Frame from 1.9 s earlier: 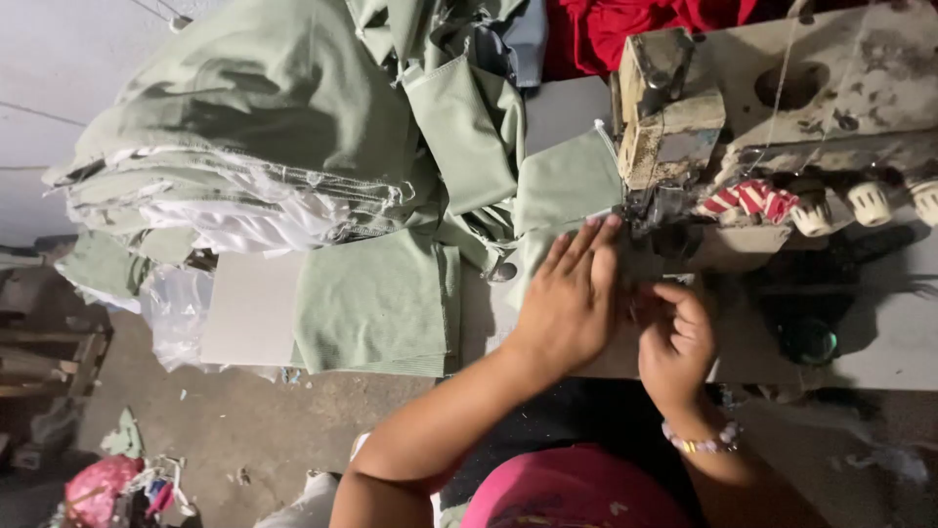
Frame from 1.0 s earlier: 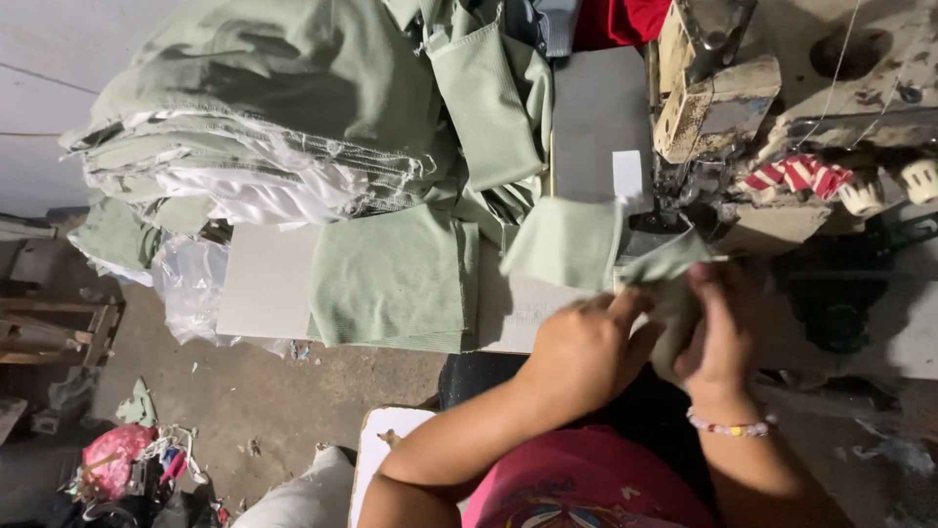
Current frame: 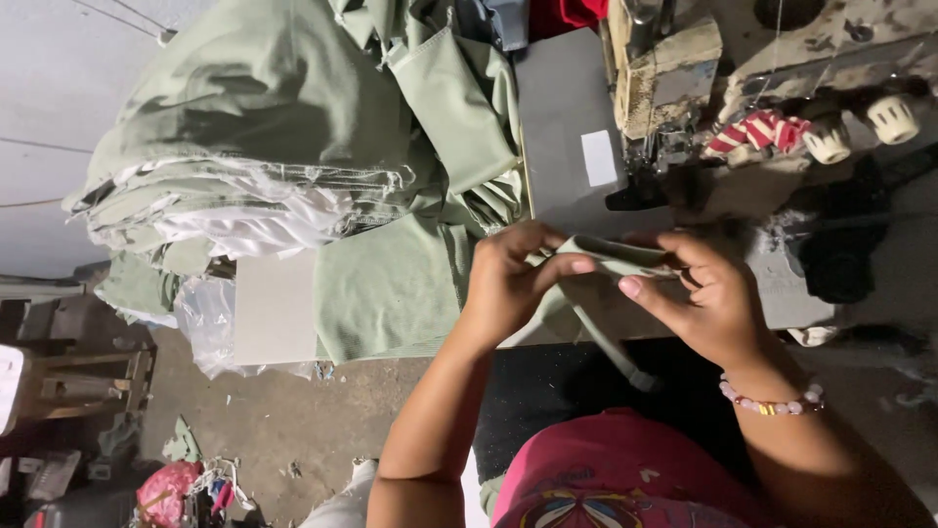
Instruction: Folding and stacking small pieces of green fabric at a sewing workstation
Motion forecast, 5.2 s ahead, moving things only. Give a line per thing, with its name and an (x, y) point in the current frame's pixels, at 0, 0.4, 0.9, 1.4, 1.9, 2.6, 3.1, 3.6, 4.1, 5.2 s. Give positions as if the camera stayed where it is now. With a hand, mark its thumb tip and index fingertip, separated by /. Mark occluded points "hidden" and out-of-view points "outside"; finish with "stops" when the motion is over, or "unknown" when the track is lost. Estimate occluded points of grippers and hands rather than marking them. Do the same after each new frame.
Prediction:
stack of cut green fabric pieces: (393, 290) (393, 290) (393, 290) (393, 290) (393, 290) (380, 295) (436, 314) (443, 302) stops
green fabric band 2: (604, 264) (584, 279) (550, 296) (534, 243) (534, 235) (542, 141) stops
green fabric band 3: hidden hidden hidden hidden hidden hidden hidden (515, 315) (459, 295) (483, 331)
left hand: (592, 265)/(572, 253) (563, 269)/(552, 265) (527, 250)/(532, 250) (598, 229)/(606, 208) (658, 264)/(641, 203) (433, 257)/(429, 230) (501, 311)/(466, 267) (510, 314)/(499, 327) (416, 349)/(412, 324) (535, 306)/(526, 283)
right hand: (610, 282)/(639, 242) (610, 273)/(622, 255) (585, 287)/(595, 272) (615, 276)/(645, 240) (664, 277)/(664, 252) (473, 321)/(482, 263) (469, 276)/(461, 232) (552, 308)/(544, 296) (521, 290)/(510, 280) (563, 302)/(563, 289)

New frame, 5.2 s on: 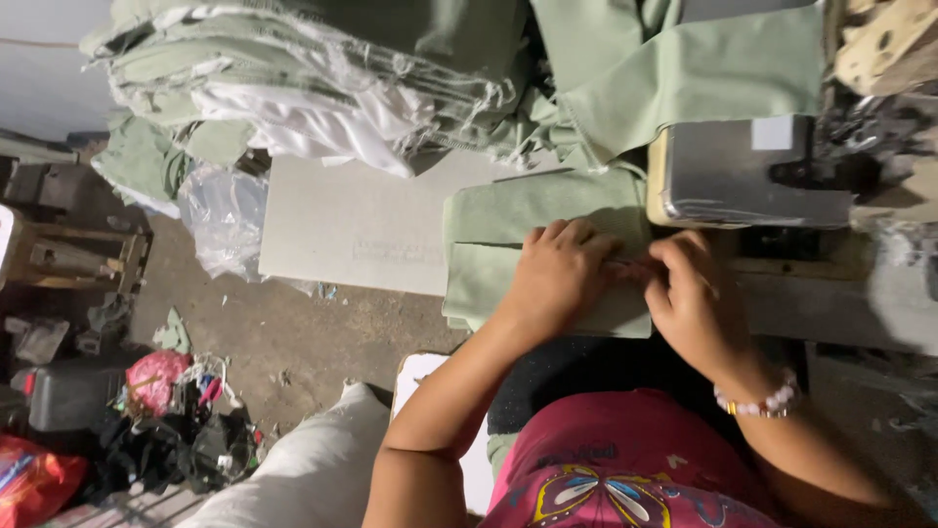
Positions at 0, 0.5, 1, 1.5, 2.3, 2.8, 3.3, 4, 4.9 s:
green fabric band 2: (718, 70) (718, 70) (718, 70) (718, 70) (668, 102) (606, 181) stops
green fabric band 3: (550, 286) (659, 270) (666, 220) (670, 200) (720, 210) (852, 273) (756, 242) (790, 248) (702, 191)
left hand: (619, 270)/(613, 243) (679, 239)/(671, 225) (771, 229)/(793, 199) (814, 247)/(794, 184) (678, 262)/(683, 240) (852, 249)/(826, 221) (740, 246)/(717, 169) (767, 230)/(735, 212) (789, 205)/(796, 176)
right hand: (647, 271)/(652, 257) (688, 282)/(699, 288) (735, 283)/(784, 244) (779, 256)/(796, 241) (751, 242)/(751, 238) (835, 267)/(830, 264) (729, 265)/(747, 252) (743, 254)/(776, 271) (754, 245)/(795, 226)

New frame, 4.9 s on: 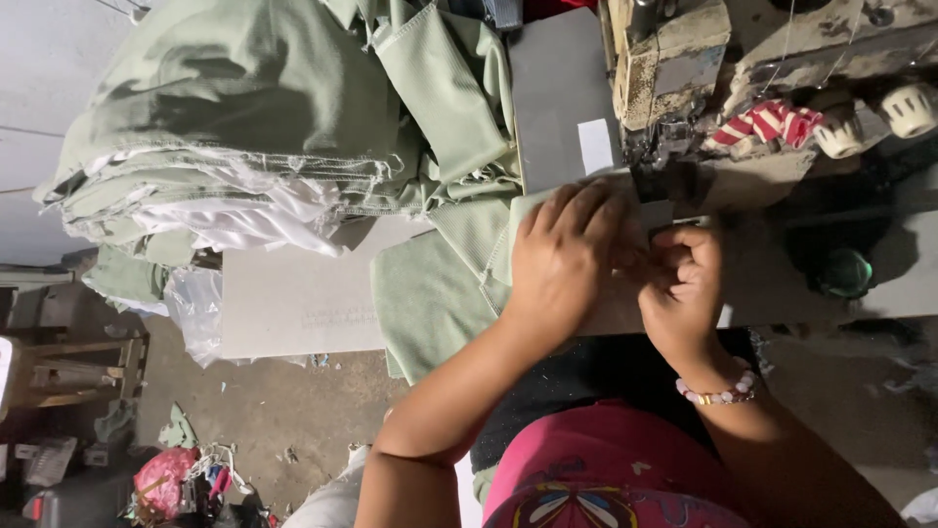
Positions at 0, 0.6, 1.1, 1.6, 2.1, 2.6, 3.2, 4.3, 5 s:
green fabric band 2: (476, 235) (476, 235) (476, 235) (502, 279) (438, 151) (454, 155) stops
green fabric band 3: (542, 227) (529, 236) (569, 145) (547, 130) stops
green fabric band 4: hidden hidden hidden hidden hidden (517, 299) (471, 352) (520, 306) (521, 303)
left hand: (623, 224)/(623, 199) (686, 278)/(661, 190) (555, 147)/(572, 135) (474, 262)/(479, 211) (406, 69)/(364, 67) (504, 300)/(505, 301) (395, 388)/(397, 381) (524, 273)/(519, 271) (521, 274)/(524, 264)
right hand: (632, 257)/(658, 234) (678, 280)/(663, 252) (647, 237)/(646, 202) (668, 273)/(687, 235) (643, 301)/(653, 269) (556, 300)/(546, 279) (554, 373)/(538, 362) (542, 314)/(537, 300) (545, 294)/(541, 280)

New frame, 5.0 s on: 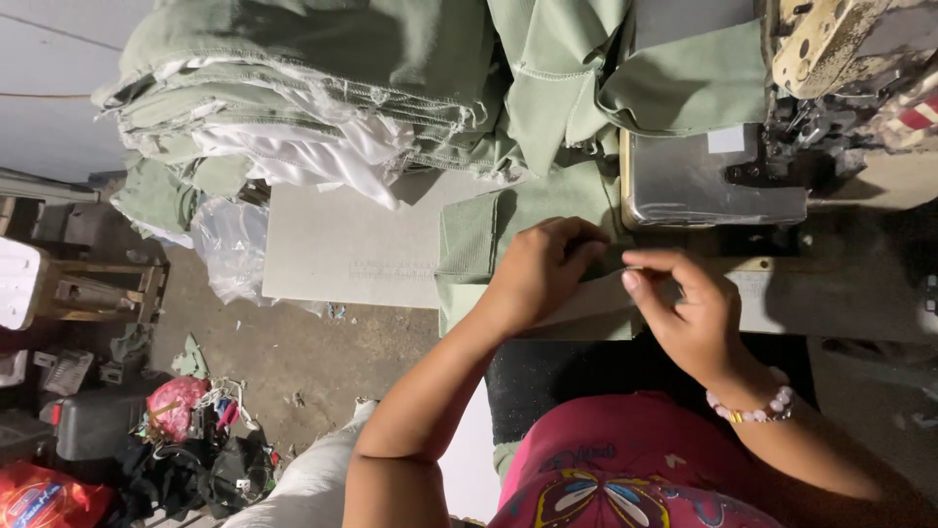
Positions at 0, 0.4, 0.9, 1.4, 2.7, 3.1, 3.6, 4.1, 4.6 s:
green fabric band 3: (686, 85) (686, 85) (686, 85) (686, 85) (666, 26) (646, 130) (582, 168) stops
green fabric band 4: (598, 279) (606, 280) (608, 293) (646, 248) (674, 117) (703, 214) (784, 277) (661, 245) (693, 249)
left hand: (603, 248)/(604, 238) (601, 259)/(610, 254) (617, 286)/(618, 267) (664, 200)/(671, 185) (718, 123)/(725, 75) (652, 256)/(659, 227) (820, 258)/(811, 221) (623, 185)/(634, 154) (705, 227)/(686, 218)
right hand: (628, 273)/(626, 257) (632, 263)/(636, 232) (629, 264)/(636, 258) (693, 267)/(704, 257) (755, 223)/(760, 196) (738, 237)/(737, 231) (800, 275)/(811, 254) (713, 248)/(721, 256) (704, 263)/(710, 251)

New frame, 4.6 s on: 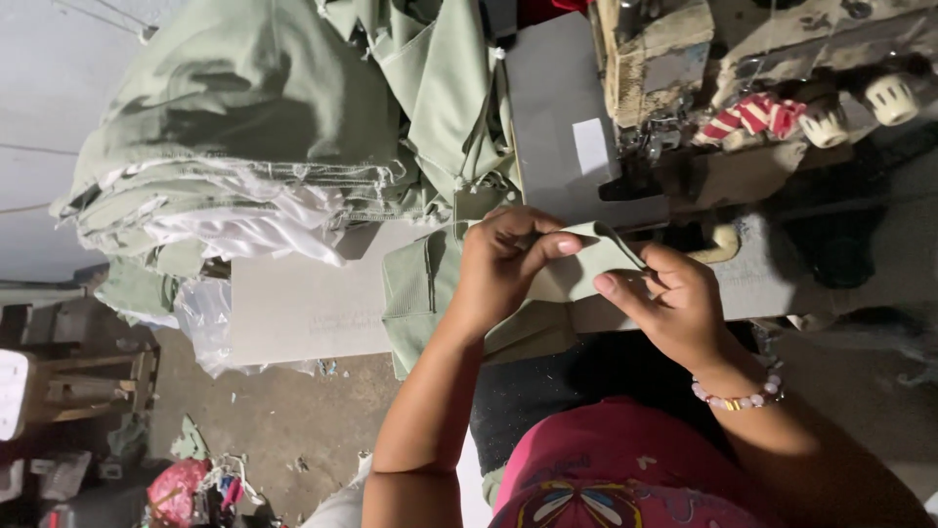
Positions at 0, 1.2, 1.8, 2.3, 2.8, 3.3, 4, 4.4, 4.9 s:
green fabric band 3: (481, 205) (481, 205) (481, 205) (481, 205) (505, 270) (439, 163) (438, 171) stops
green fabric band 4: (589, 261) (579, 238) (527, 261) (522, 230) (554, 142) (511, 79) (549, 111) stops
green fabric band 5: hidden hidden hidden hidden hidden hidden (496, 304) (465, 286) (482, 339)
left hand: (582, 243)/(570, 236) (586, 202)/(578, 192) (668, 278)/(643, 209) (609, 196)/(610, 145) (472, 243)/(458, 228) (419, 88)/(385, 49) (492, 308)/(480, 304) (425, 324)/(422, 298) (405, 363)/(410, 360)
right hand: (597, 273)/(603, 261) (599, 258)/(621, 282) (664, 299)/(669, 271) (659, 249)/(654, 229) (647, 266)/(670, 211) (630, 296)/(645, 256) (515, 306)/(495, 288) (524, 273)/(502, 266) (558, 314)/(556, 304)

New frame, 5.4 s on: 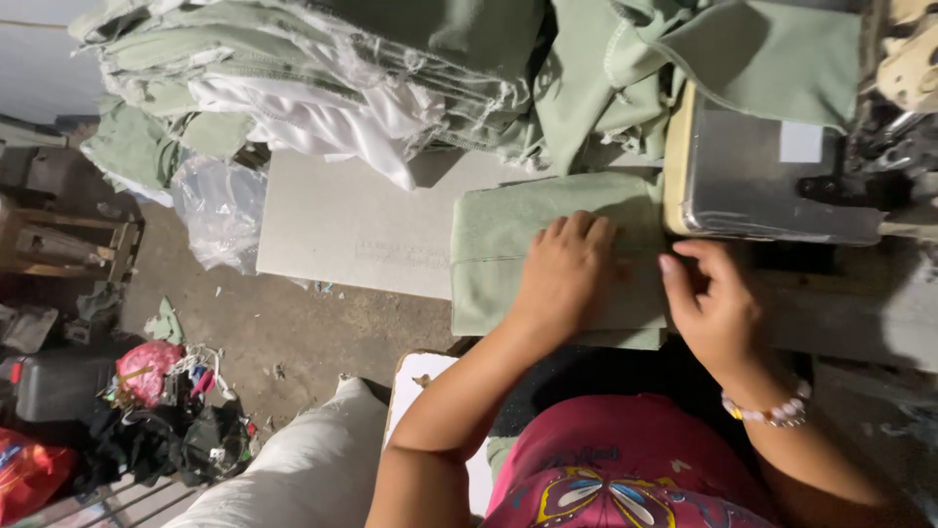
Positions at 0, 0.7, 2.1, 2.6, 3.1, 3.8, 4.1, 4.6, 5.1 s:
green fabric band 4: (769, 59) (769, 59) outside (742, 167) (718, 120) stops
green fabric band 5: (564, 293) (714, 263) (764, 84) (801, 264) (745, 245) (738, 248) (730, 236) (663, 204) (651, 212)
left hand: (612, 253)/(612, 233) (767, 212)/(766, 198) (751, 99)/(752, 65) (796, 334)/(789, 310) (656, 160)/(663, 160) (771, 226)/(741, 212) (761, 203)/(741, 202) (757, 173)/(780, 153) (866, 311)/(885, 195)
right hand: (664, 260)/(678, 251) (739, 270)/(743, 274) (785, 259)/(800, 242) (838, 217)/(843, 226) (805, 290)/(831, 310) (733, 275)/(771, 244) (753, 258)/(770, 245) (739, 254)/(739, 256) (791, 302)/(838, 245)

